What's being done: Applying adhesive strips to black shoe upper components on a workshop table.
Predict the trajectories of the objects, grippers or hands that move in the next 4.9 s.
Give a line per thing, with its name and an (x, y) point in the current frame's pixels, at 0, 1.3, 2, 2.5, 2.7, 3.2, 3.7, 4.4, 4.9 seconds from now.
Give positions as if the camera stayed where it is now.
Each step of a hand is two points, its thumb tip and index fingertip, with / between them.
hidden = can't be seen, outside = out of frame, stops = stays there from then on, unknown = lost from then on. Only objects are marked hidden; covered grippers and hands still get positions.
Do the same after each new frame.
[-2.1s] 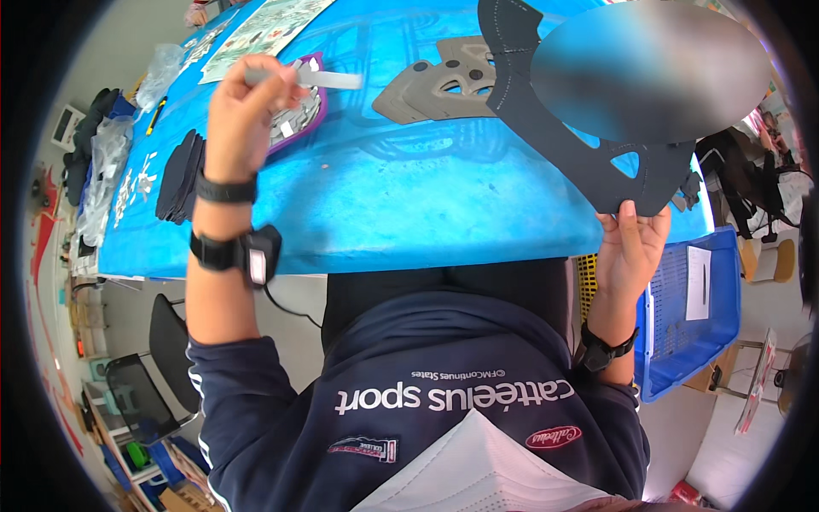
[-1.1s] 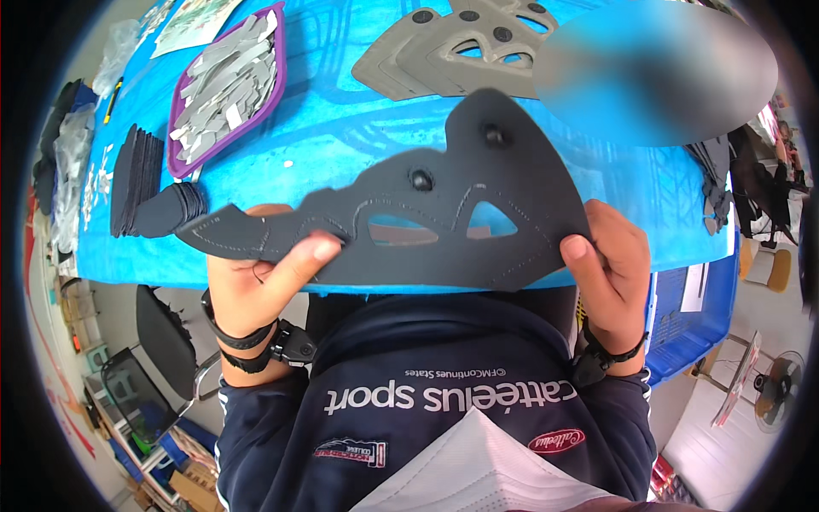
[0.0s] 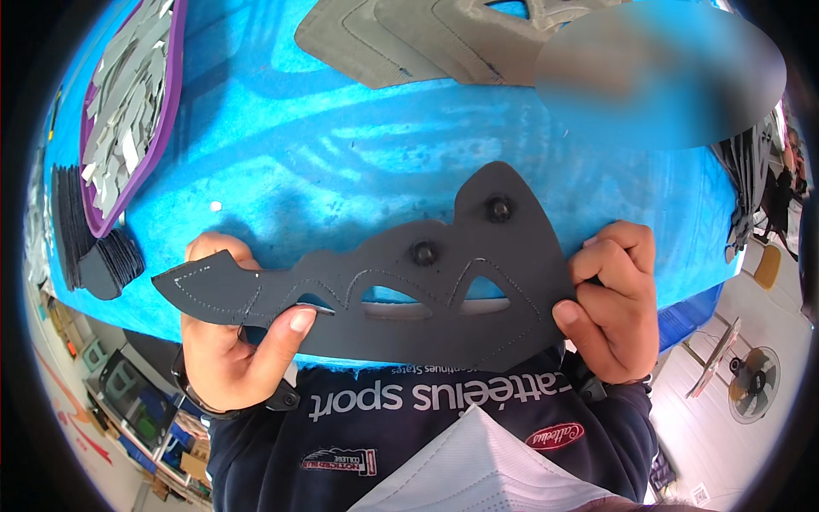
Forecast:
black shoe upper with cutouts: (420, 279) (447, 337) (502, 416) (707, 453) (426, 264) (402, 260) (407, 222) stops
long grey adhesive strip: (412, 310) (420, 419) (472, 503) (457, 392) (449, 343) (401, 331) (432, 420) hidden hidden
oblong black and white fabric patch: (102, 270) (102, 270) (102, 270) (102, 270) (103, 264) hidden (404, 427) (428, 287) (423, 285)
left hand: (304, 315)/(278, 292) (357, 395)/(307, 342) (345, 468)/(382, 454) (132, 324)/(60, 289) (124, 287)/(91, 232) unknown
right hand: (556, 309)/(578, 306) (574, 391)/(595, 361) (581, 419)/(607, 393) (659, 428)/(671, 460) (457, 337)/(438, 327) (483, 316)/(535, 218) (499, 404)/(520, 406) (538, 302)/(528, 289) (540, 306)/(526, 284)

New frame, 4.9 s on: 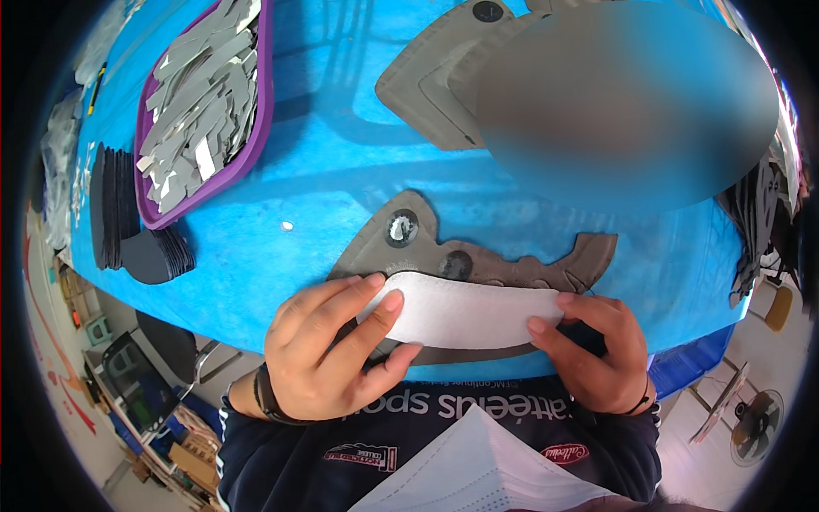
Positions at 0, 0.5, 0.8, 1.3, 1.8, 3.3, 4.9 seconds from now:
black shoe upper with cutouts: (454, 262) (459, 261) (460, 257) (455, 239) (455, 239) (748, 166) (747, 179)
oblong black and white fabric patch: (461, 315) (460, 308) (459, 303) (461, 289) (459, 309) hidden hidden
black shoe upper with cutouts: (586, 143) (586, 143) (586, 143) (586, 143) (586, 143) (626, 108) hidden
left hand: (393, 345)/(391, 301) (385, 343)/(385, 300) (392, 336)/(388, 301) (408, 332)/(445, 298) (367, 324)/(400, 304) (583, 135)/(591, 81) (166, 230)/(173, 101)
right hand: (556, 341)/(546, 320) (554, 337)/(541, 310) (553, 333)/(539, 305) (493, 333)/(488, 294) (480, 356)/(519, 312) (758, 205)/(795, 231) (686, 461)/(714, 371)

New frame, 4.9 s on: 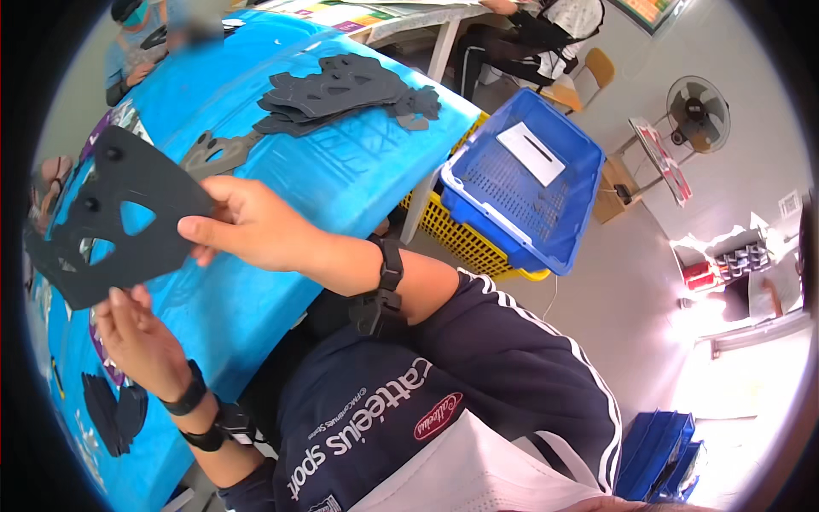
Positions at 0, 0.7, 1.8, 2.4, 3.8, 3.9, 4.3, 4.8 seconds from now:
black shoe upper with cutouts: (113, 224) (240, 166) (250, 155) (245, 166) (251, 264) stops
left hand: (113, 291)/(108, 274) (103, 326)/(95, 311) (148, 316)/(146, 293) (231, 324)/(225, 310) (228, 336)/(216, 341) stops
right hand: (188, 228)/(181, 215) (289, 174)/(285, 158) (303, 166)/(298, 147) (302, 171)/(297, 152) (287, 243)/(269, 201) (288, 244)/(269, 203) (292, 245)/(271, 214) (294, 250)/(276, 221)

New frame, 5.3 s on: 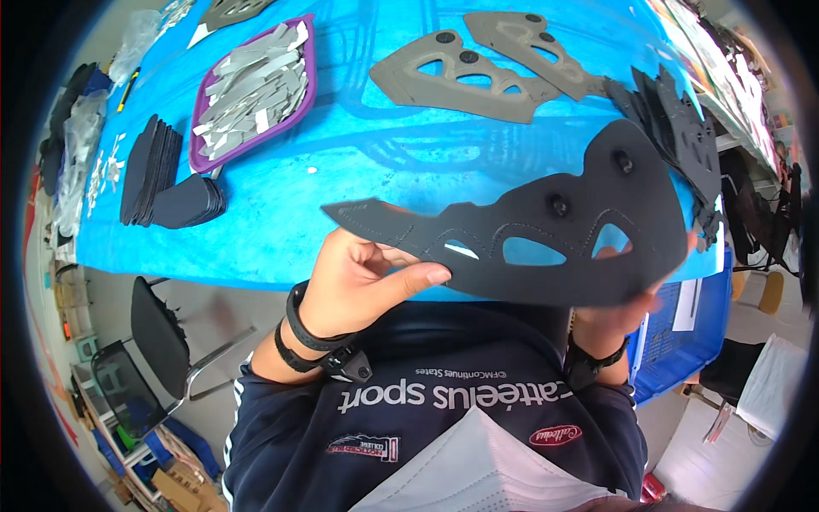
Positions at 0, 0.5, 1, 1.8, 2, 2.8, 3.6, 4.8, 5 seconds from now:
black shoe upper with cutouts: (544, 233) (562, 359) (525, 376) (506, 307) (463, 237) (536, 217) (522, 220) (517, 208) (516, 209)
short grey adhesive strip: (461, 251) (498, 358) (486, 307) (468, 239) (464, 225) (474, 228) (469, 235) (464, 223) (464, 226)
left hand: (434, 276)/(428, 236) (460, 369)/(479, 349) (439, 360)/(441, 344) (370, 347)/(341, 286) (342, 306)/(309, 241) (443, 242)/(443, 231) (443, 244)/(430, 227) (441, 232)/(425, 223) (438, 233)/(422, 223)
right hand: (610, 250)/(642, 219) (526, 367)/(486, 320) (481, 360)/(472, 340) (491, 250)/(486, 226) (486, 228)/(480, 202) (602, 224)/(626, 186) (591, 245)/(611, 209) (584, 234)/(608, 188) (581, 239)/(611, 190)

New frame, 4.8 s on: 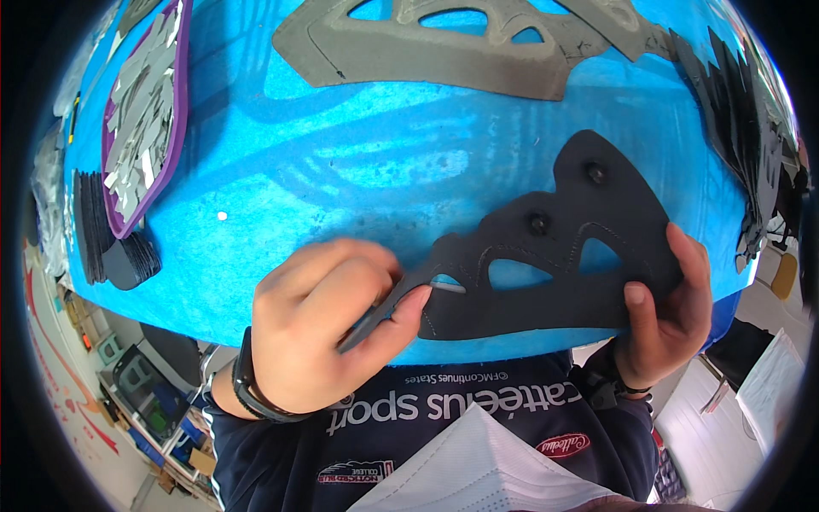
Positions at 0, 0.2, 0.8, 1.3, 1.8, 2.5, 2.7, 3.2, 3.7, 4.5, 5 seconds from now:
black shoe upper with cutouts: (531, 259) (530, 261) (537, 365) outside outside (493, 505) (501, 499) (502, 511) (508, 503) (552, 446) (478, 404)
short grey adhesive strip: (447, 287) (446, 288) (406, 378) outside (445, 509) (440, 494) (444, 489) (441, 503) (445, 493) (458, 450) (394, 405)
left hand: (412, 296)/(383, 301) (408, 294)/(381, 295) (405, 405)/(374, 354) outside outside (432, 508)/(419, 506) (432, 496)/(406, 492) outside/(391, 508) (420, 510)/(398, 501) (438, 461)/(417, 449) (350, 468)/(349, 440)
right hand: (621, 284)/(669, 226) (615, 294)/(672, 230) (642, 401)/(708, 331) outside/(448, 485) (453, 503)/(439, 487) (455, 490)/(437, 473) (463, 493)/(445, 476) (478, 498)/(459, 491) (473, 490)/(458, 469) (500, 453)/(513, 437) (618, 338)/(632, 340)

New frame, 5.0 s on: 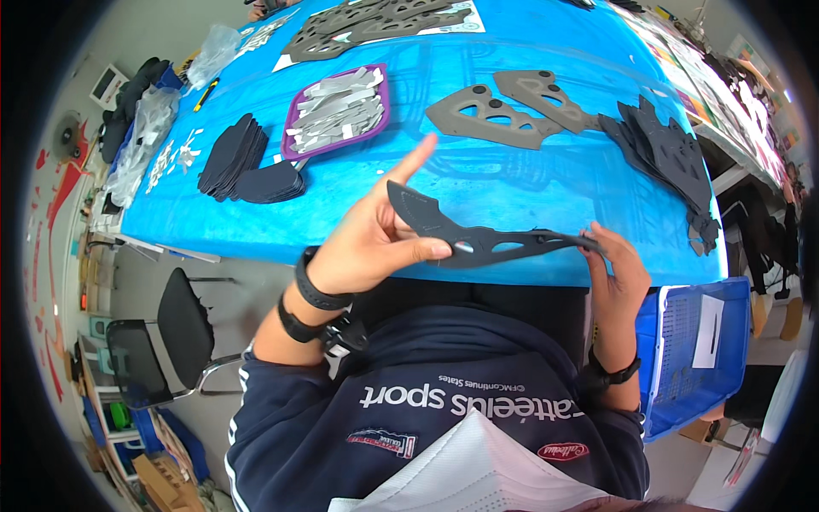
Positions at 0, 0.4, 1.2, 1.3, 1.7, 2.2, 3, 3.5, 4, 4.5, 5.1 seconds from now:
black shoe upper with cutouts: (509, 243) (607, 174) (632, 163) (625, 164) (479, 164) (454, 220) (495, 235) (480, 227) stops
long grey adhesive strip: hidden (331, 89) (495, 242) (503, 240) (482, 240) (456, 241) (470, 239) (479, 237) (472, 236) stops
left hand: (440, 248)/(454, 209) (322, 94)/(319, 84) (486, 239)/(490, 231) (489, 236)/(495, 224) (499, 297)/(504, 253) (459, 290)/(465, 254) (436, 254)/(427, 240) (430, 242)/(429, 233) stops
right hand: (590, 254)/(593, 238) (643, 238)/(649, 227) (651, 236)/(657, 222) (646, 235)/(652, 221) (576, 223)/(577, 198) (537, 234)/(530, 219) (572, 242)/(580, 219) (563, 245)/(570, 214) (553, 252)/(558, 217) (555, 256)/(559, 221) (552, 261)/(555, 225)

